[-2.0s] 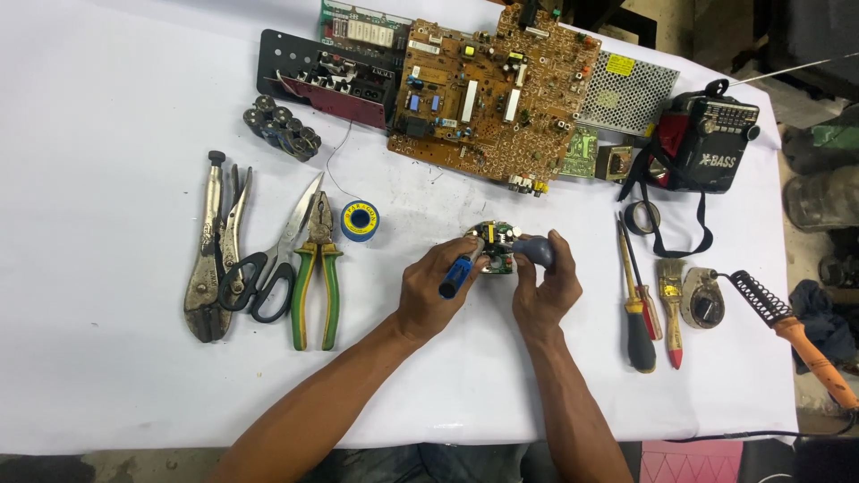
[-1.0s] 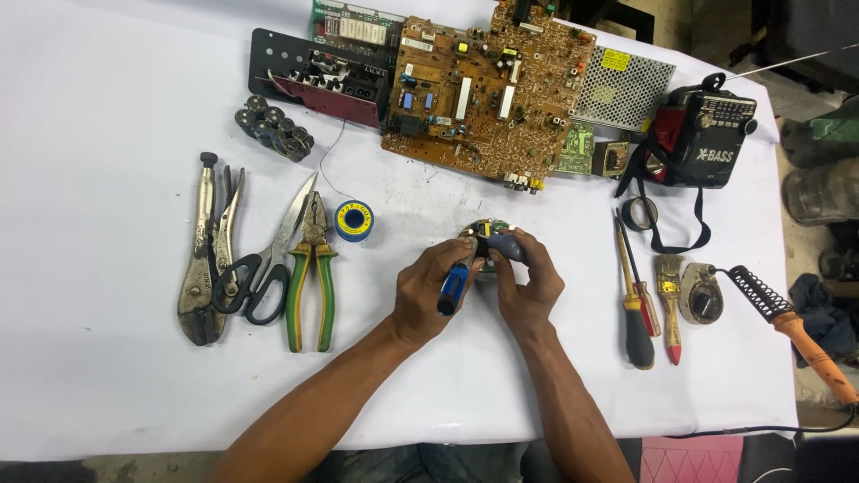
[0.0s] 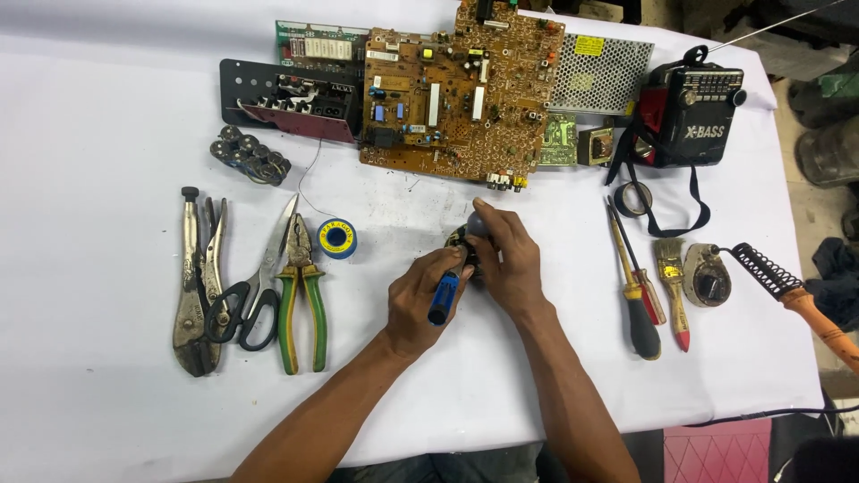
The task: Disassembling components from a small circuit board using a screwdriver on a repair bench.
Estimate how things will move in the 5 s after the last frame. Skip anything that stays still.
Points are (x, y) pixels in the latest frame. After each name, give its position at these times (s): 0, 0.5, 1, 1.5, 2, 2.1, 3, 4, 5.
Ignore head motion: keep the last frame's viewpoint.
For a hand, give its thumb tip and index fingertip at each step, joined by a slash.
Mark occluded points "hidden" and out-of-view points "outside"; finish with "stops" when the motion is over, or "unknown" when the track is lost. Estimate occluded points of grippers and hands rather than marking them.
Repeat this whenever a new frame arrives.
blue-handled utility knife: (447, 288) (447, 293) (441, 288) (426, 274) (423, 286) (424, 285) (443, 304) (450, 305) (447, 297)
grey-handled screwdriver: (478, 225) (485, 232) (511, 228) (499, 246) (491, 245) (495, 244) (485, 245) (477, 239) (473, 236)
left hand: (471, 268)/(460, 257) (471, 270)/(461, 259) (469, 268)/(456, 259) (460, 258)/(444, 249) (459, 262)/(442, 255) (456, 262)/(441, 255) (466, 275)/(460, 268) stops
right hand: (474, 232)/(478, 198) (481, 235)/(487, 209) (506, 234)/(529, 204) (490, 253)/(511, 229) (480, 254)/(496, 230) (490, 251)/(507, 228) (479, 252)/(493, 230) (477, 244)/(481, 223) (469, 244)/(469, 221)

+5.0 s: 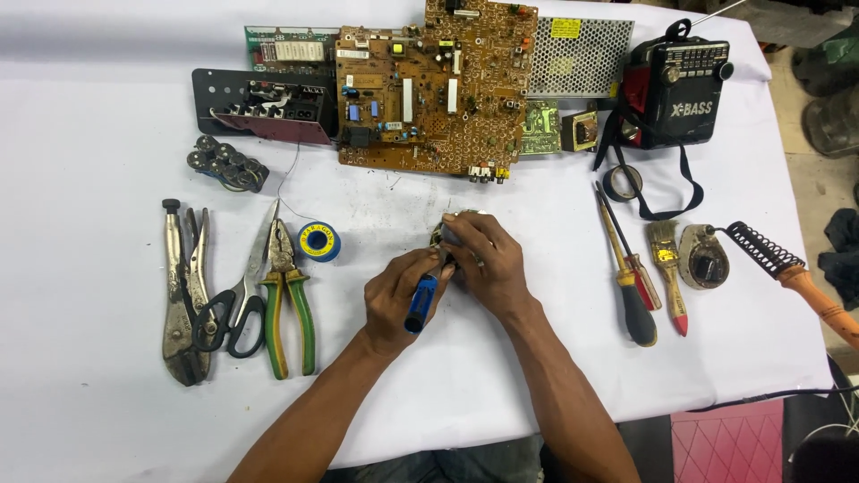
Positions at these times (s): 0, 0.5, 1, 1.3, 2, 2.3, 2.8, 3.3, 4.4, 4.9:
blue-handled utility knife: (425, 295) (418, 298) (401, 288) (396, 286) (404, 308) (406, 305) (403, 289) (400, 282) stops
grey-handled screwdriver: (451, 232) (454, 233) (484, 231) (465, 236) (471, 229) (480, 224) (488, 228) (470, 234) (500, 228) (497, 229)
left hand: (449, 268)/(438, 260) (445, 270)/(434, 262) (438, 262)/(423, 256) (433, 258)/(417, 255) (439, 276)/(424, 270) (437, 278)/(428, 271) (432, 266)/(421, 259) (430, 261)/(416, 253) stops
right hand: (449, 240)/(444, 217) (451, 241)/(451, 216) (472, 239)/(491, 206) (455, 245)/(468, 217) (461, 235)/(478, 204) (464, 231)/(488, 203) (471, 233)/(500, 205) (463, 240)/(478, 214) (490, 231)/(512, 206) (486, 232)/(504, 208)

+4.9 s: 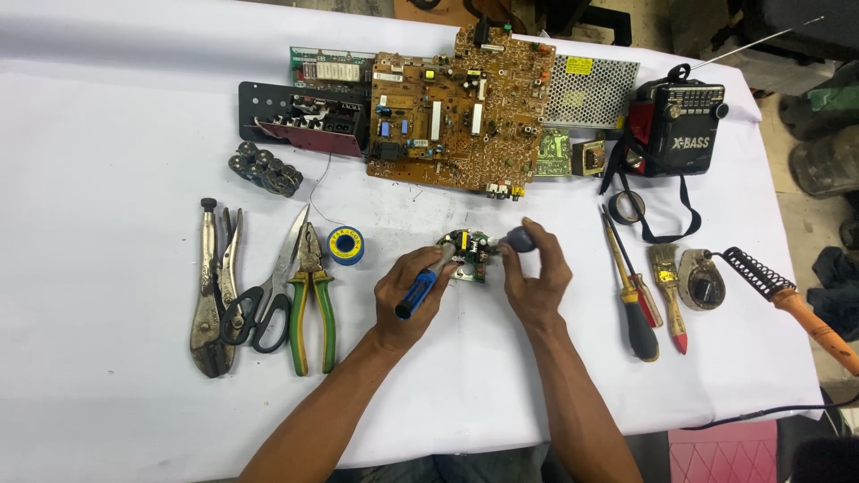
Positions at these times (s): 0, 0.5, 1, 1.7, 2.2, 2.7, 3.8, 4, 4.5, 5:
grey-handled screwdriver: (517, 240) (504, 231) (506, 230) (501, 230) (496, 231) (501, 226) (522, 231) (522, 233) (508, 243) (512, 244)
right hand: (505, 243)/(524, 221) (494, 237)/(512, 213) (497, 236)/(514, 210) (492, 237)/(503, 209) (490, 238)/(499, 212) (494, 233)/(507, 204) (507, 239)/(543, 206) (504, 239)/(541, 208) (495, 249)/(519, 227) (500, 247)/(526, 225)

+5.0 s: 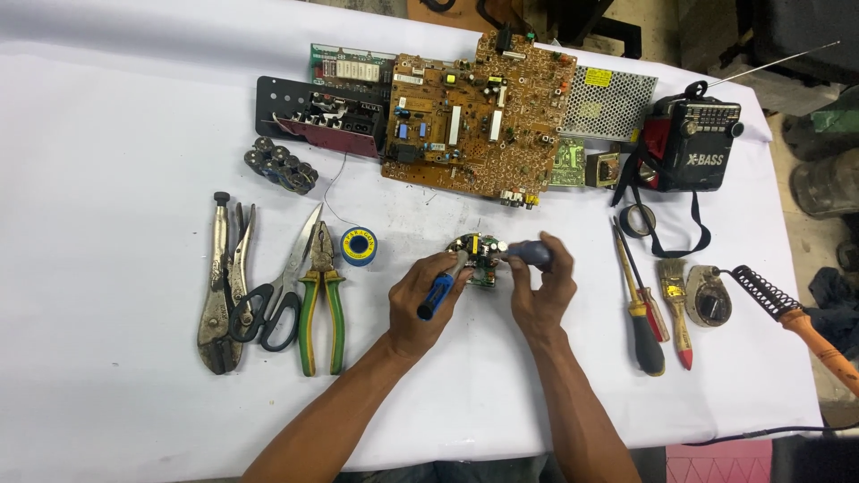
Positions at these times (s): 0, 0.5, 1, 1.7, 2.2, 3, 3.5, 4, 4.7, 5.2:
blue-handled utility knife: (440, 288) (442, 295) (441, 287) (437, 291) (440, 291) (453, 315) (469, 311) (469, 319) (460, 325) (437, 295)
grey-handled screwdriver: (528, 252) (500, 258) (503, 258) (491, 255) (497, 255) (530, 251) (510, 253) (513, 251) (511, 256) (521, 262)
left hand: (470, 273)/(455, 261) (474, 276)/(459, 266) (465, 270)/(453, 263) (467, 270)/(455, 261) (471, 271)/(458, 264) (486, 293)/(477, 286) (491, 295)/(485, 286) (498, 301)/(494, 292) (493, 300)/(488, 294) (468, 273)/(458, 266)
right hand: (515, 255)/(543, 235) (491, 261)/(508, 244) (489, 264)/(511, 245) (481, 261)/(498, 243) (491, 261)/(506, 240) (516, 257)/(545, 232) (500, 259)/(518, 233) (501, 258)/(521, 232) (501, 261)/(520, 238) (505, 260)/(527, 248)

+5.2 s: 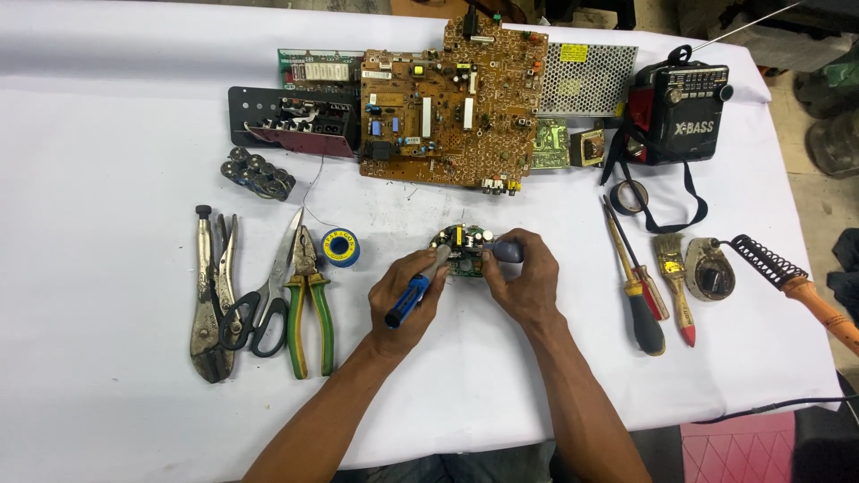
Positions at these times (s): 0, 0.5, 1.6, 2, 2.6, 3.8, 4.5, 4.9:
grey-handled screwdriver: (503, 251) (498, 266) (477, 243) (470, 245) (471, 243) (461, 228) (452, 223) (452, 218)
right hand: (487, 251)/(507, 237) (479, 262)/(489, 256) (466, 248)/(483, 220) (458, 254)/(473, 227) (460, 251)/(477, 222) (457, 235)/(461, 201) (448, 230)/(449, 202) (451, 226)/(451, 195)

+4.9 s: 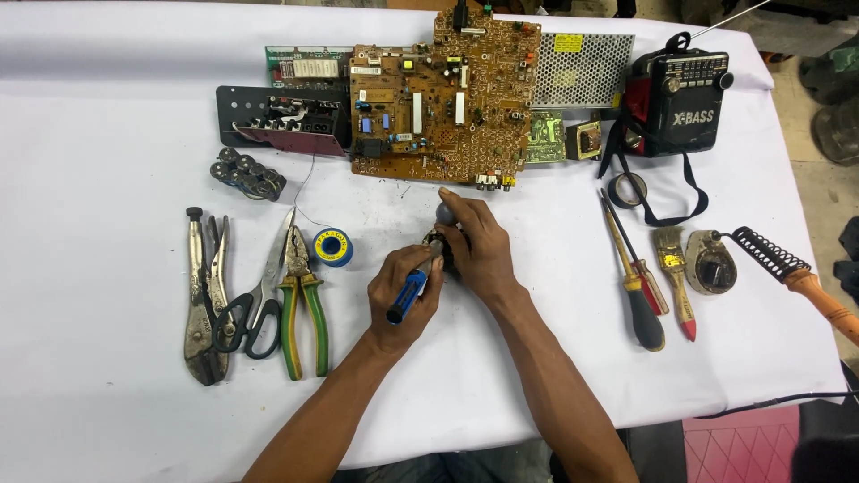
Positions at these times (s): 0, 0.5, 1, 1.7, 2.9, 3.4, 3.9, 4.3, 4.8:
blue-handled utility knife: (412, 287) (407, 284) (393, 279) (397, 270) (404, 279) (406, 281) (405, 278) (399, 278) (409, 277)
grey-handled screwdriver: (446, 215) (460, 219) (460, 233) (466, 232) (455, 235) (460, 231) (456, 232) (469, 228) (484, 228)
left hand: (442, 255)/(431, 254) (440, 255)/(428, 253) (428, 249)/(415, 245) (428, 250)/(416, 250) (433, 254)/(422, 254) (435, 254)/(424, 255) (432, 254)/(420, 253) (428, 251)/(417, 253) (437, 256)/(424, 254)
right hand: (444, 223)/(443, 191) (453, 228)/(462, 197) (455, 242)/(462, 212) (456, 237)/(469, 212) (448, 238)/(457, 216) (454, 236)/(462, 208) (450, 238)/(455, 208) (460, 237)/(472, 204) (473, 235)/(487, 204)

